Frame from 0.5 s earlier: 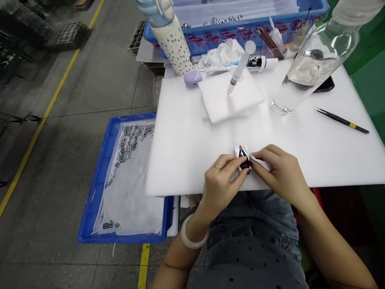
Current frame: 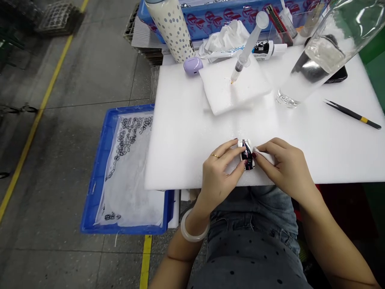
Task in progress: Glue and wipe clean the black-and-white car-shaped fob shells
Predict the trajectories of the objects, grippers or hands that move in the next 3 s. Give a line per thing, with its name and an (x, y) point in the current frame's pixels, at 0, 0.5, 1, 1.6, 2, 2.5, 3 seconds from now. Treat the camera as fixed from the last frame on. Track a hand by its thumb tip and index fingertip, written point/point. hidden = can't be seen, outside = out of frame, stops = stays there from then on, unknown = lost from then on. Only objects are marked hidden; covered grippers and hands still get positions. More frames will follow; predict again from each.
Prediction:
black-and-white car-shaped fob shell: (246, 153) (247, 157) (244, 162) (248, 160) (245, 161) (366, 139) hidden
white wiping tissue: (257, 152) (265, 150) (260, 161) (311, 135) stops
white foam pad with glue syringe: (235, 83) (235, 83) (235, 83) (235, 83) (235, 83) (235, 83) (229, 78)
left hand: (243, 159)/(246, 148) (251, 170)/(256, 145) (243, 164)/(247, 150) (241, 161)/(248, 150) (241, 163)/(246, 152) (233, 120)/(223, 76) (210, 106)/(205, 79)
right hand: (256, 153)/(255, 153) (264, 154)/(261, 152) (260, 168)/(257, 161) (263, 162)/(268, 152) (259, 166)/(256, 163) (355, 143)/(384, 116) (364, 119)/(375, 94)

